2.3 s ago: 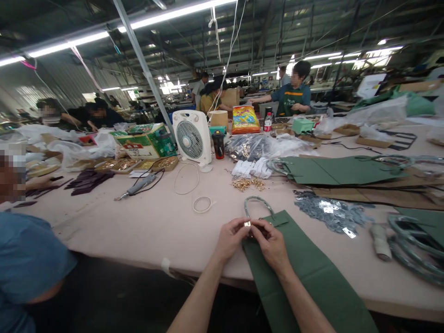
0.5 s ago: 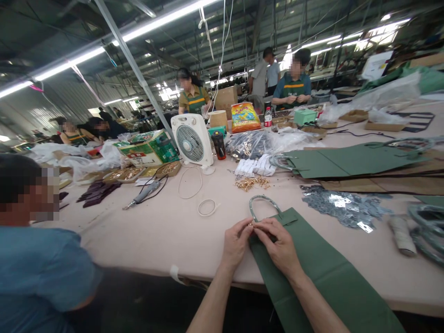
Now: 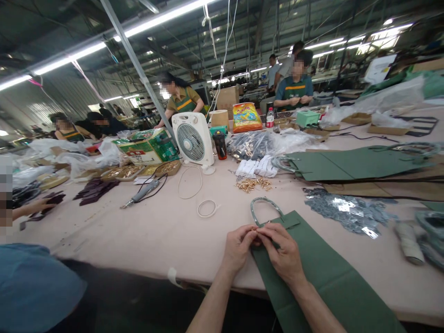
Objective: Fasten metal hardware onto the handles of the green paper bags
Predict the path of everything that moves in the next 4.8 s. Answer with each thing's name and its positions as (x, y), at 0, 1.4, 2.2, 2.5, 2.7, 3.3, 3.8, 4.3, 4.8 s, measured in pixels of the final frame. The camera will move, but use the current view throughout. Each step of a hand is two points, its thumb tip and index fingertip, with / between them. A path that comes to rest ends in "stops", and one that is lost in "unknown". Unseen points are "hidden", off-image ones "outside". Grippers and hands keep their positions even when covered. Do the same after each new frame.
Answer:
green bag panel with handle and beige backing: (316, 277) (319, 281) (318, 285) (317, 284) (315, 284) (320, 280) (310, 285) (305, 289) (304, 294)
gold metal clasp: (257, 231) (259, 232) (260, 232) (259, 233) (259, 234) (262, 237) (282, 245) (308, 226) (310, 226)
left hand: (255, 232)/(259, 230) (260, 235)/(264, 227) (258, 236)/(257, 231) (259, 237)/(259, 233) (259, 237)/(261, 234) (259, 237)/(262, 233) (271, 249)/(273, 239) (284, 238)/(282, 227) (289, 236)/(283, 228)
right hand: (262, 235)/(256, 232) (265, 230)/(260, 232) (266, 233)/(259, 230) (264, 233)/(257, 232) (264, 232)/(257, 232) (269, 227)/(256, 233) (287, 249)/(282, 240) (313, 228)/(310, 221) (317, 228)/(315, 218)

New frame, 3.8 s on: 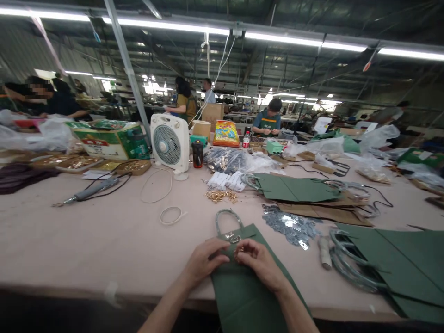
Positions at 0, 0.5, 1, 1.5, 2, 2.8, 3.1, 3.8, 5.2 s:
green bag panel with handle and beige backing: (253, 289) (250, 295) (250, 302) (253, 305) (250, 300) (247, 292) stops
gold metal clasp: (237, 253) (260, 237) (262, 236) hidden hidden (240, 237) (241, 236) (241, 235) (241, 232)
left hand: (227, 257)/(230, 247) (240, 247)/(240, 237) (245, 247)/(241, 239) (249, 234)/(243, 237) (250, 228)/(247, 225) (226, 239)/(215, 230) (225, 233)/(219, 229) (226, 236)/(225, 234) (224, 237)/(222, 234)
right hand: (240, 256)/(238, 249) (264, 238)/(262, 233) (266, 238)/(266, 230) (260, 243)/(258, 234) (243, 239)/(242, 234) (242, 240)/(238, 235) (243, 239)/(237, 234) (243, 236)/(236, 231) (240, 240)/(234, 236)

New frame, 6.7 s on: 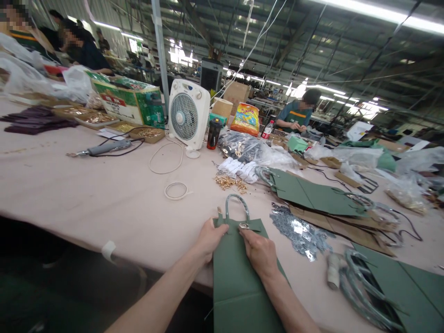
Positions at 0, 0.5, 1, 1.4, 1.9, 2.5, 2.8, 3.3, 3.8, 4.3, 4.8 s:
green bag panel with handle and beige backing: (246, 284) (245, 286) (247, 268) (246, 259) (244, 249) (241, 268) (247, 275) (244, 291) (244, 285) stops
small gold metal stud: hidden hidden hidden hidden hidden (246, 192) (266, 201) (261, 237) (263, 228) stops
left hand: (231, 227)/(227, 223) (231, 227)/(227, 224) (233, 224)/(227, 220) (224, 227)/(221, 218) (222, 226)/(223, 224) (221, 224)/(222, 217) (219, 223)/(224, 209) (246, 233)/(251, 226) (252, 221)/(254, 209) (259, 242)/(247, 223) (265, 223)/(247, 224)
right hand: (245, 234)/(239, 229) (251, 247)/(237, 229) (253, 257)/(243, 230) (304, 236)/(296, 226) (263, 199)/(260, 196) (245, 195)/(245, 194) (267, 203)/(264, 200) (264, 240)/(260, 238) (265, 228)/(263, 228) (263, 232)/(263, 230) (265, 231)/(266, 230)

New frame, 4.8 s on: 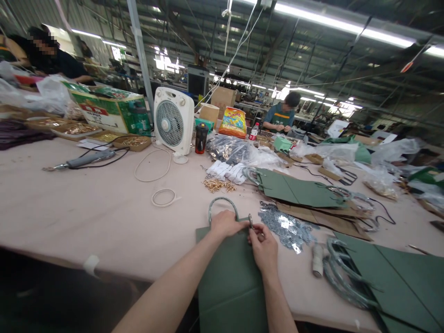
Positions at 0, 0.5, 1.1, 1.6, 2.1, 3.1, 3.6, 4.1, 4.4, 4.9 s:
green bag panel with handle and beige backing: (232, 286) (233, 285) (233, 283) (233, 279) (232, 278) (279, 310) (277, 304) (262, 306) (245, 298) (248, 294)
left hand: (250, 221)/(235, 224) (256, 222)/(236, 220) (245, 217)/(238, 226) (244, 218)/(237, 225) (242, 218)/(237, 224) (292, 217)/(277, 237) (276, 209)/(292, 233) unknown
right hand: (250, 228)/(253, 228) (251, 232)/(253, 230) (254, 228)/(253, 225) (251, 228)/(249, 226) (247, 227)/(245, 226) (305, 266)/(272, 270) (334, 271)/(292, 259) (291, 264)/(284, 236) (268, 252)/(265, 231) (261, 249)/(260, 241)

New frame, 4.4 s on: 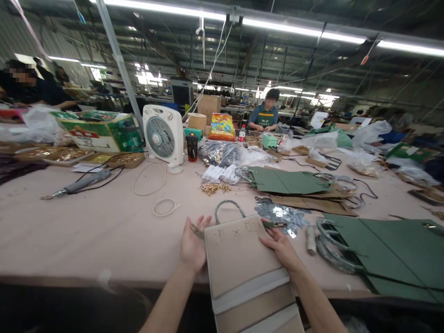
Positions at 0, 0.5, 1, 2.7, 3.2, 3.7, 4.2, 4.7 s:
green bag panel with handle and beige backing: (248, 281) (251, 278) (255, 265) (254, 266) (253, 271) (252, 261) stops
left hand: (196, 218)/(206, 217) (240, 243)/(240, 227) (240, 236)/(239, 225) (239, 238)/(238, 225) (257, 234)/(252, 228) (257, 228)/(253, 228) stops
right hand: (263, 238)/(260, 221) (258, 238)/(257, 232) (276, 229)/(273, 222) (303, 221)/(302, 221) (304, 222)/(302, 220) (305, 222)/(303, 219) (306, 227)/(305, 225) (301, 223)/(308, 224)

